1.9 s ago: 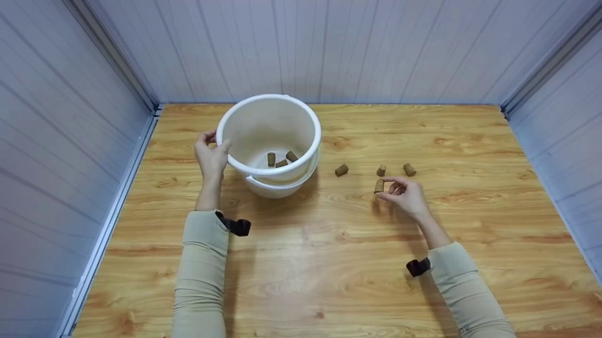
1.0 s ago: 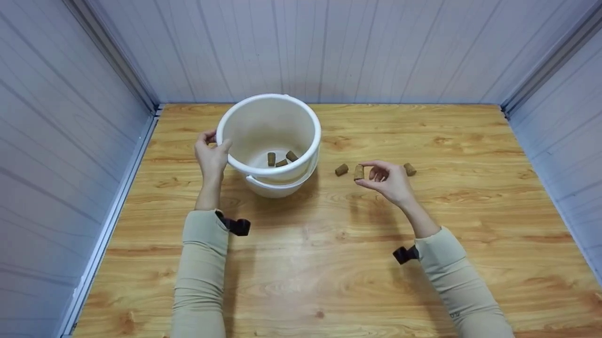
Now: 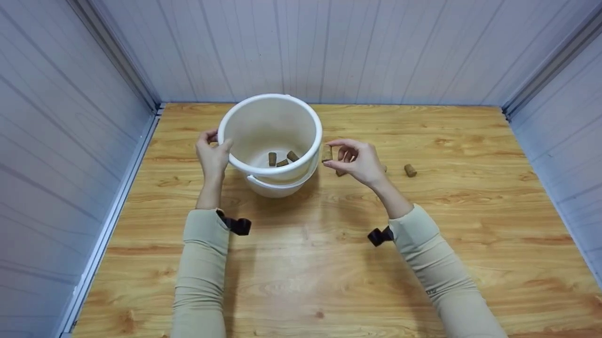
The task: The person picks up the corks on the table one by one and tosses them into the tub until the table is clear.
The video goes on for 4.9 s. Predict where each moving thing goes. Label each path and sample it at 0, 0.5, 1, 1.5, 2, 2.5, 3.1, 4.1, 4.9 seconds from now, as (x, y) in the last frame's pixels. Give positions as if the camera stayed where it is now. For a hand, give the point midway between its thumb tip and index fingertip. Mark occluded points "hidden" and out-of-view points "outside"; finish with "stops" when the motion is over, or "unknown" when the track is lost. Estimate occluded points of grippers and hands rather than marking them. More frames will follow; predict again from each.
brown cork: (327, 153) (307, 146) (291, 138) (285, 130) hidden hidden hidden hidden hidden
right hand: (324, 152) (305, 146) (288, 137) (281, 129) (282, 126) (291, 123) (312, 121) (343, 138) (367, 147)

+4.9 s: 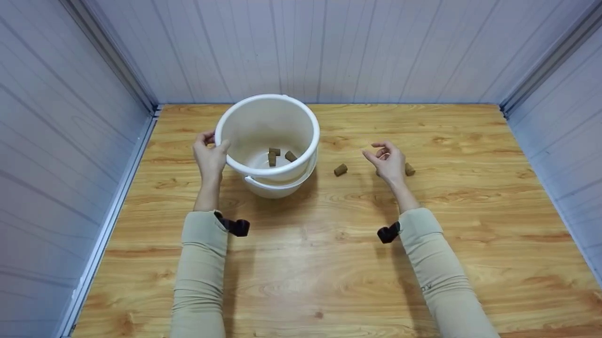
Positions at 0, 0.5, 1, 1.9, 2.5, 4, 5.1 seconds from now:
brown cork: (380, 170) (380, 170) (380, 170) (380, 170) (380, 169) (373, 165) (352, 155)
right hand: (365, 147) (372, 153) (375, 160) (377, 165) (377, 167) (369, 162) (351, 150)

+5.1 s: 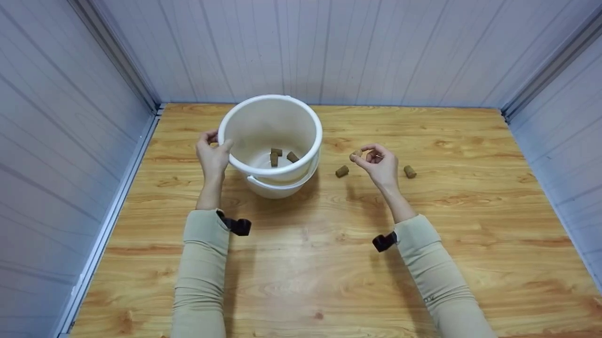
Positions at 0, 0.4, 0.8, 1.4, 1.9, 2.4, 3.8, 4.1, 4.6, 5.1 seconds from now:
brown cork: (356, 156) (346, 151) (334, 144) (313, 138) (296, 135) (287, 131) hidden hidden hidden hidden
right hand: (354, 152) (344, 148) (331, 142) (311, 136) (293, 134) (283, 129) (320, 123) (329, 127) (338, 137) (339, 147)

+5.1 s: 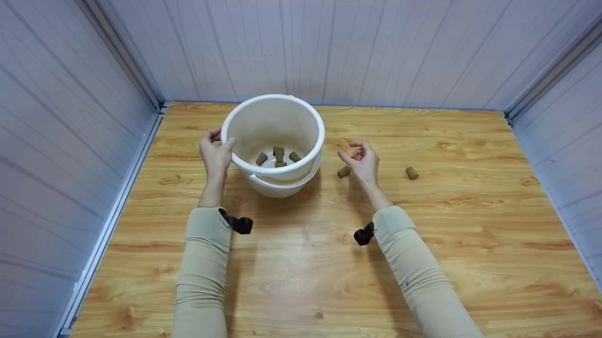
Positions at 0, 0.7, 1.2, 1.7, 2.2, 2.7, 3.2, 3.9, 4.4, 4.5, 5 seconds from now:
brown cork: (344, 172) (344, 172) (344, 172) (344, 171) (344, 171) (344, 171) (346, 170) (349, 165) (350, 160) (350, 160) (345, 155)
right hand: (341, 147) (342, 159) (342, 163) (340, 167) (340, 168) (339, 168) (342, 167) (344, 163) (345, 158) (345, 157) (341, 153)

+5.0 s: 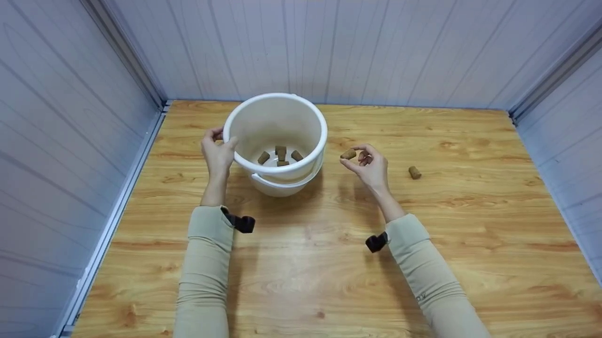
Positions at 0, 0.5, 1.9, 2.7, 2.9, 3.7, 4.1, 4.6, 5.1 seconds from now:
brown cork: (348, 155) (339, 152) (299, 135) hidden hidden hidden hidden hidden hidden
right hand: (343, 153) (334, 150) (295, 134) (289, 129) (291, 128) (321, 131) (337, 137) (359, 142) (384, 146)

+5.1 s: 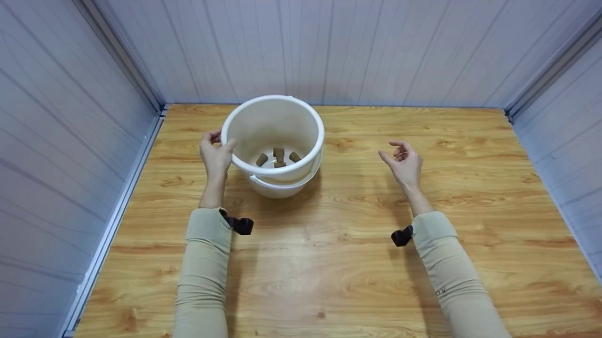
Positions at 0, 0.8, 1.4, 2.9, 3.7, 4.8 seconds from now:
brown cork: (411, 171) (411, 171) (411, 171) (411, 171) (408, 172) (388, 158)
right hand: (381, 146) (403, 155) (408, 165) (407, 172) (405, 173) (386, 160)

